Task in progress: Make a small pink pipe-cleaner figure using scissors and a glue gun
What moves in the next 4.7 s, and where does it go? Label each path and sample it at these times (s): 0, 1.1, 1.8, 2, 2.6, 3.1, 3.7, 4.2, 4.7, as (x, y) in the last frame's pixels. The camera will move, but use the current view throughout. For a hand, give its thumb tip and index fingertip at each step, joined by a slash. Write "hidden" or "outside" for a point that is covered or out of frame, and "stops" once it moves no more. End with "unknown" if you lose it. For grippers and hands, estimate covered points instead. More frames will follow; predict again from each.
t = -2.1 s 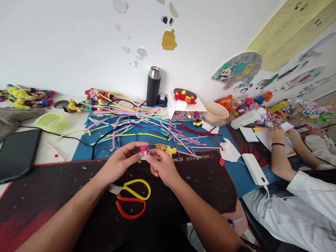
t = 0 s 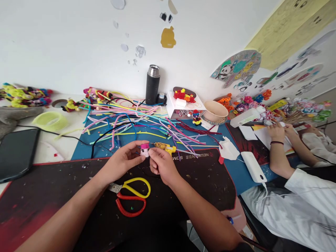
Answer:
small doll head with pink hat: (145, 150) (138, 143) (136, 144) (138, 146) (128, 143) (129, 143) (127, 140) (127, 139) (140, 142)
left hand: (148, 156)/(150, 144) (141, 148)/(142, 134) (138, 149)/(140, 134) (140, 151)/(143, 137) (132, 150)/(133, 135) (133, 152)/(134, 136) (130, 146)/(131, 133) (129, 146)/(130, 134) (144, 150)/(141, 138)
right hand: (148, 149)/(148, 154) (145, 154)/(142, 156) (145, 153)/(144, 150) (140, 152)/(144, 152) (126, 173)/(136, 177) (129, 179)/(146, 182) (138, 160)/(149, 160) (134, 169)/(131, 167) (183, 149)/(180, 153)

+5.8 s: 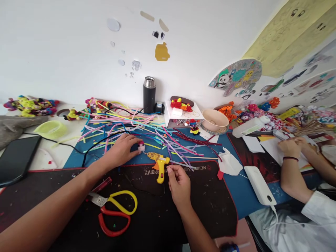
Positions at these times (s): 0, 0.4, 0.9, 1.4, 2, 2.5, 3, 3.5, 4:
left hand: (141, 151)/(143, 143) (139, 148)/(143, 141) (136, 147)/(138, 138) (116, 143)/(121, 141) (88, 142)/(90, 138) (43, 138)/(55, 142) (73, 139)/(75, 140) (96, 131)/(101, 131) (100, 132)/(101, 133)

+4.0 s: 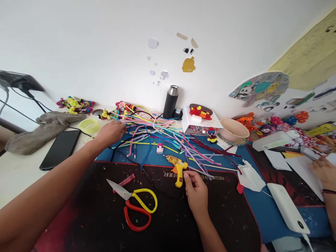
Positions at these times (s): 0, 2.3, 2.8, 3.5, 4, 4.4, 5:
light pink pipe cleaner: hidden hidden hidden (130, 117) (133, 118) (137, 120) (144, 123)

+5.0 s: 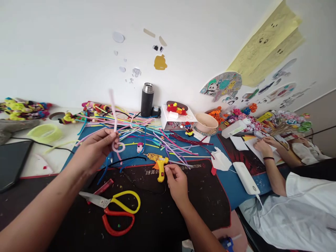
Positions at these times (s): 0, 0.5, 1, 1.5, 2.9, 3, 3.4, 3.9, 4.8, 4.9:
light pink pipe cleaner: (116, 122) (134, 145) (120, 144) (108, 144) (112, 133) (114, 135) (107, 131) (114, 139) (97, 137) (97, 137)
left hand: (122, 135)/(117, 137) (136, 158)/(132, 164) (128, 156)/(126, 161) (121, 157)/(119, 159) (130, 152)/(130, 152) (130, 151)/(130, 151) (129, 153)/(129, 152) (133, 158)/(133, 160) (118, 146)/(116, 149) (118, 146)/(116, 149)
right hand: (165, 166)/(163, 170) (142, 171)/(141, 171) (142, 167)/(146, 173) (148, 164)/(146, 169) (138, 156)/(142, 164) (137, 158)/(139, 164) (135, 158)/(141, 165) (135, 162)/(141, 167) (116, 220)/(115, 203) (116, 218)/(115, 204)

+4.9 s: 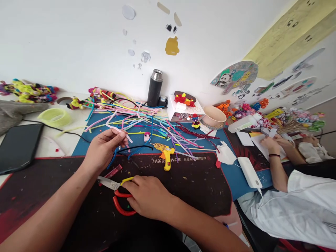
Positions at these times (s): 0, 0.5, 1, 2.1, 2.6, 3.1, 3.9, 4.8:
light pink pipe cleaner: (108, 123) (86, 120) (95, 119) (100, 118) (98, 117) (99, 118) hidden (123, 114)
scissors with red and yellow handles: (120, 189) (141, 173) (143, 171) (141, 167) (141, 166) (142, 166) (142, 168) (149, 174)
left hand: (129, 134)/(126, 137) (104, 121)/(99, 126) (112, 124)/(109, 127) (121, 130)/(118, 131) stops
right hand: (126, 200)/(124, 187) (142, 181)/(140, 173) (151, 168)/(128, 173) (136, 161)/(126, 169) (136, 161)/(127, 169) (136, 162)/(127, 169) (134, 165)/(134, 173) (143, 175)/(136, 181)

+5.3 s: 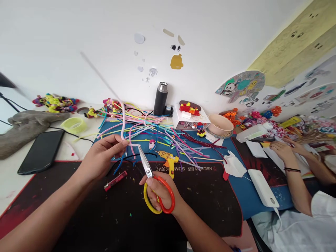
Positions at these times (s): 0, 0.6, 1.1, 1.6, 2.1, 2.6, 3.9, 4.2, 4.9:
light pink pipe cleaner: (123, 106) (157, 129) (135, 120) (149, 136) (135, 127) (134, 126) (132, 130) (139, 134) (117, 156)
scissors with red and yellow handles: (151, 179) (146, 186) (152, 183) (150, 181) (151, 184) (151, 187) (153, 184) (151, 187) (150, 184)
left hand: (130, 142)/(124, 147) (143, 155)/(138, 159) (140, 147)/(133, 151) (139, 153)/(136, 158) (143, 148)/(136, 152) (139, 144)/(134, 150) (139, 154)/(134, 162) (130, 151)/(130, 148) unknown
right hand: (147, 177)/(140, 185) (136, 185)/(135, 190) (145, 186)/(140, 190) (144, 181)/(140, 186) (146, 186)/(141, 191) (146, 187)/(138, 194) (150, 182)/(139, 189) (147, 187)/(137, 194) (148, 181)/(138, 189)

